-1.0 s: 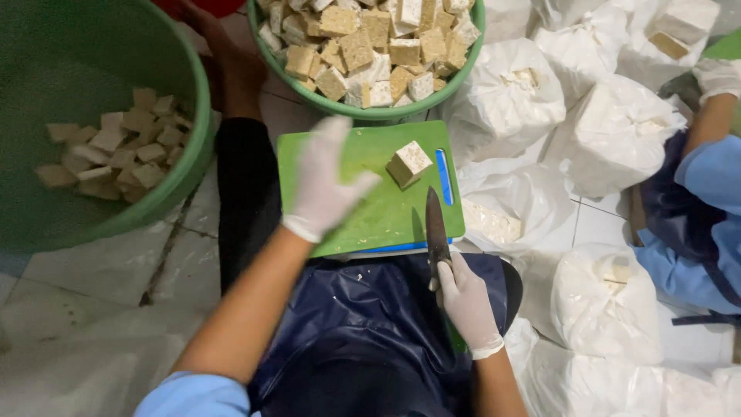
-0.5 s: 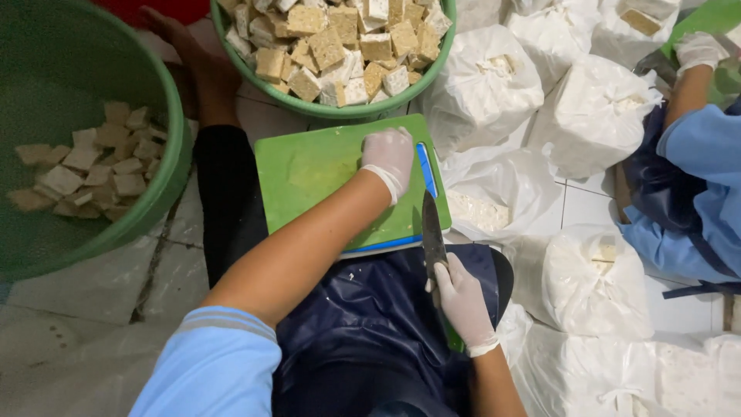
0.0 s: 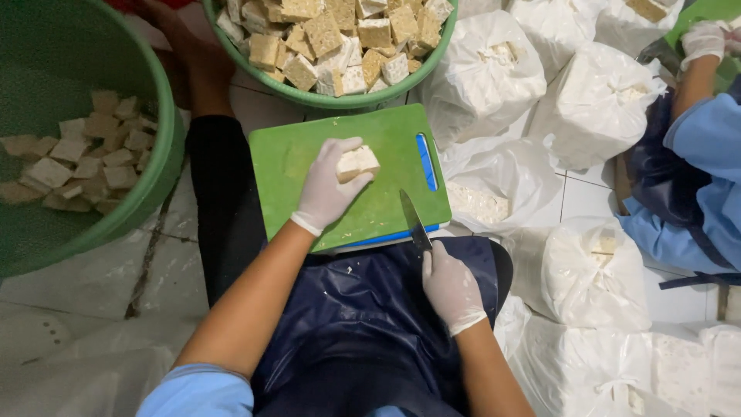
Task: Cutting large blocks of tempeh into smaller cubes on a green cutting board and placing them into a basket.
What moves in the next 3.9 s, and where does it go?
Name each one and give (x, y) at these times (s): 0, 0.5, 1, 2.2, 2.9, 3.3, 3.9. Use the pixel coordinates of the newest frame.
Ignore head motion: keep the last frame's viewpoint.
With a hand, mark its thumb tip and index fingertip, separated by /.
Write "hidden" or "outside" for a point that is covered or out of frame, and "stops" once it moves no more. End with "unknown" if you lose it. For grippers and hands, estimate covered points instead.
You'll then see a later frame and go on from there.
knife with green handle: (424, 243) (442, 265) (453, 241) (416, 218) (397, 209) (391, 212) (463, 271)
small white tempeh block: (357, 163) (378, 181) (392, 179) (393, 179) (390, 178) (390, 177) (406, 182)
left hand: (369, 174)/(361, 141) (390, 192)/(380, 159) (401, 195)/(389, 148) (397, 196)/(390, 165) (379, 191)/(367, 172) (381, 190)/(367, 172) (413, 199)/(415, 157)
right hand: (427, 255)/(432, 256) (447, 280)/(453, 288) (453, 259)/(454, 260) (418, 236)/(424, 235) (397, 237)/(403, 235) (395, 235)/(400, 233) (469, 283)/(467, 303)

